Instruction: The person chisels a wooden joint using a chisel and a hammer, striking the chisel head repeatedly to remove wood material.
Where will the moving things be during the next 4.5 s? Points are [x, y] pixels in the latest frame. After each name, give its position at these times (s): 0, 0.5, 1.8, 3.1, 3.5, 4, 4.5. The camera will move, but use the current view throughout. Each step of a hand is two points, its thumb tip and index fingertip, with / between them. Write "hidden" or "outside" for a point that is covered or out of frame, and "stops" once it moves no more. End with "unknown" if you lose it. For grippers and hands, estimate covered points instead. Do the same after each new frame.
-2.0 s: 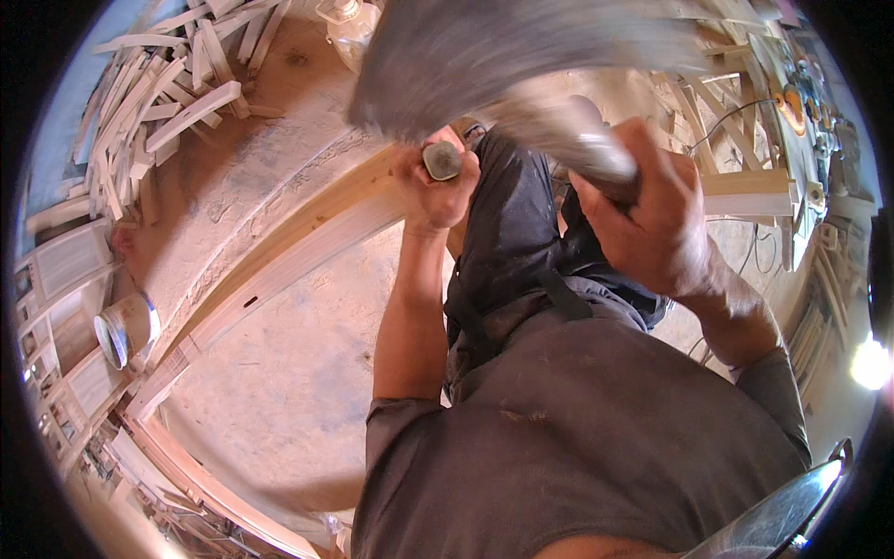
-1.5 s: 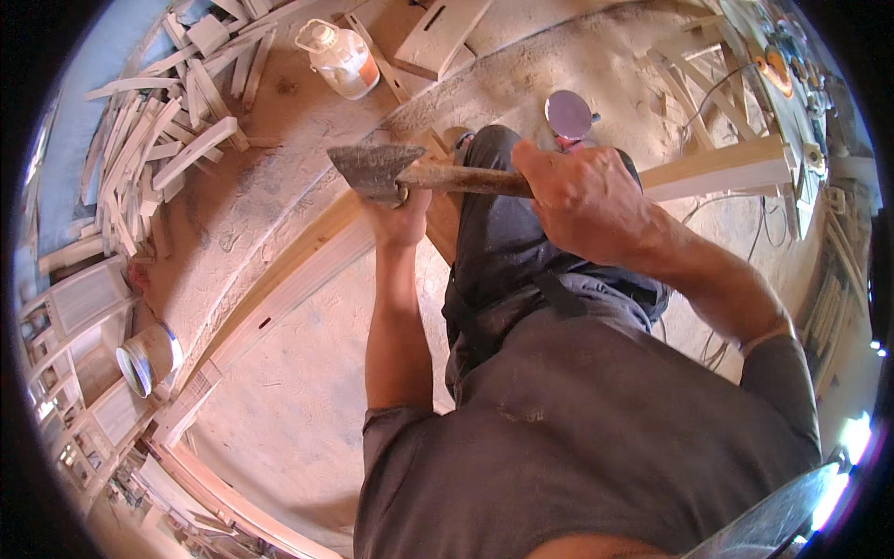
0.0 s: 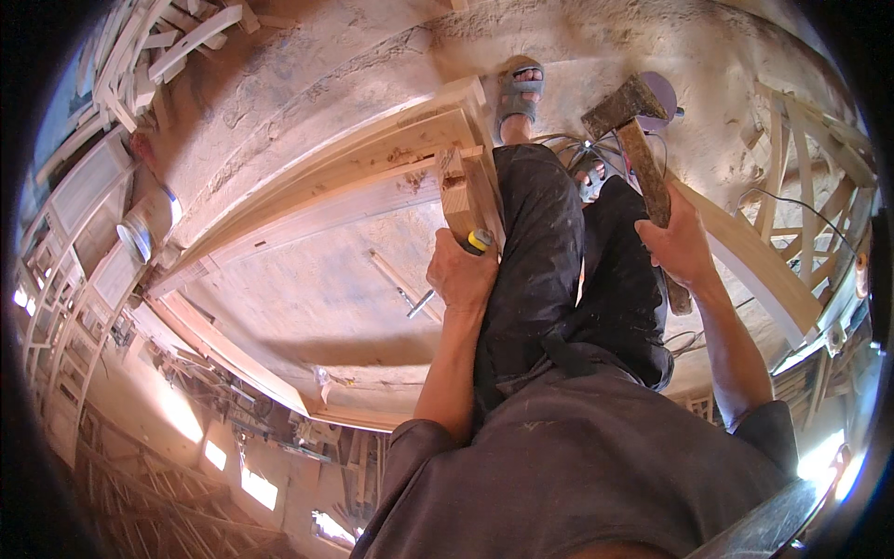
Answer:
chisel with black and yellow handle: [472, 245] [444, 245] [353, 224] [482, 253] [467, 252] [426, 251] [393, 168]
wooden-handled hatchet hammer: [644, 168] [617, 171] [577, 230] [666, 272] [598, 319] [539, 307] [592, 259]
left hand: [485, 237]/[457, 240] [467, 243]/[436, 230] [368, 196]/[341, 188] [534, 239]/[507, 255] [511, 235]/[485, 254] [471, 238]/[451, 247] [431, 159]/[410, 169]
right hand: [642, 221]/[647, 200] [617, 220]/[622, 202] [563, 283]/[582, 254] [600, 298]/[622, 294] [592, 328]/[599, 324] [552, 347]/[560, 351] [569, 314]/[592, 288]

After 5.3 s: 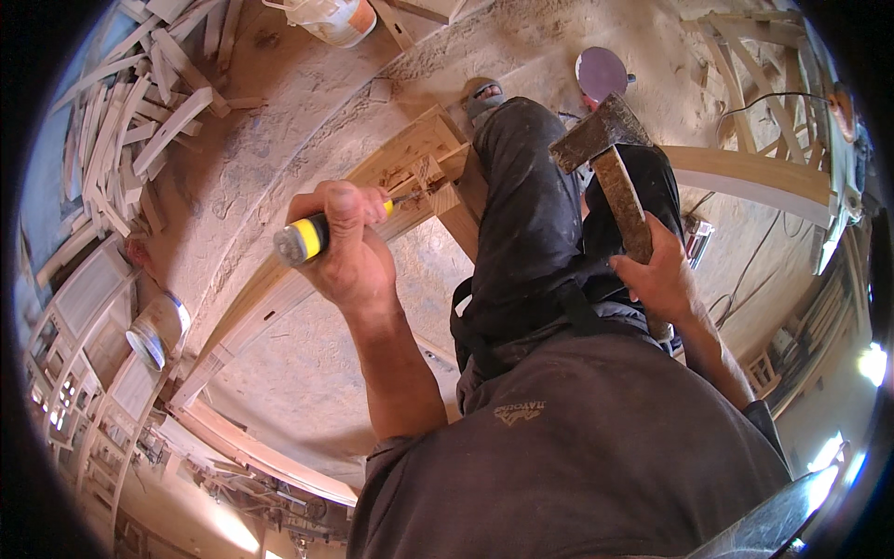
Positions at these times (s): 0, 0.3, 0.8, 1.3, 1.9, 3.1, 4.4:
chisel with black and yellow handle: [342, 222] [408, 220] [422, 213] [355, 178] [340, 238] [491, 258] [436, 229]
wooden-handled hatchet hammer: [619, 193] [633, 187] [531, 214] [614, 185] [619, 198] [624, 207] [551, 231]
left hand: [340, 195]/[342, 206] [457, 172]/[437, 193] [481, 170]/[459, 182] [355, 133]/[354, 154] [363, 219]/[344, 197] [533, 245]/[509, 257] [487, 220]/[461, 225]
right hand: [617, 258]/[628, 230] [625, 259]/[635, 228] [621, 268]/[635, 254] [618, 255]/[632, 225] [617, 260]/[630, 233] [617, 268]/[633, 236] [598, 276]/[613, 261]

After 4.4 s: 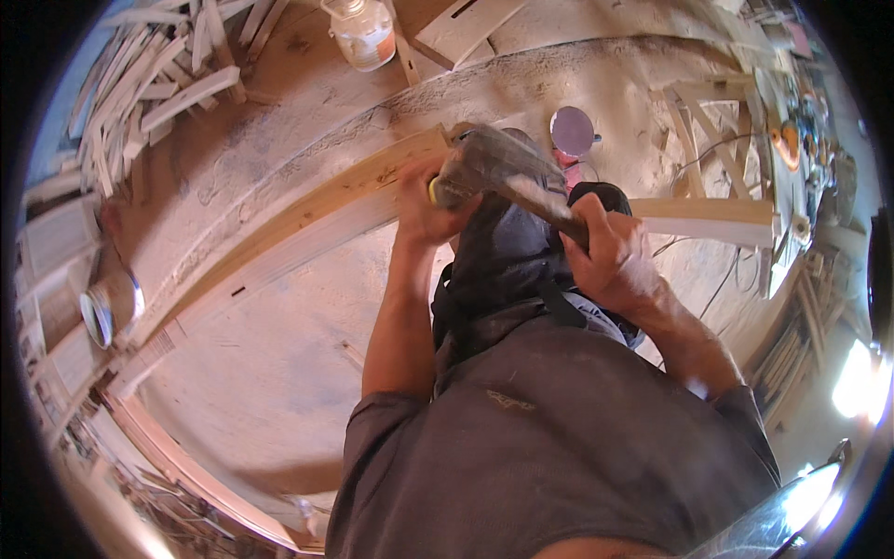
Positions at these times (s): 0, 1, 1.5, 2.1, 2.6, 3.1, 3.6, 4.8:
chisel with black and yellow handle: [439, 190] [379, 164] [408, 171] [480, 161] [522, 155] [503, 130] [515, 141] [536, 156]
wooden-handled hatchet hammer: [531, 198] [579, 198] [645, 165] [581, 153] [637, 219] [655, 175] [646, 158] [632, 217]
left hand: [481, 186]/[459, 192] [370, 126]/[372, 146] [424, 136]/[422, 152] [507, 168]/[500, 161] [553, 148]/[547, 144] [528, 128]/[520, 125] [537, 135]/[530, 127] [570, 155]/[566, 143]
right hand: [567, 238]/[579, 221] [581, 250]/[587, 230] [590, 216]/[610, 194] [588, 213]/[595, 190] [614, 245]/[625, 245] [624, 208]/[637, 208] [611, 195]/[616, 190] [614, 237]/[623, 239]

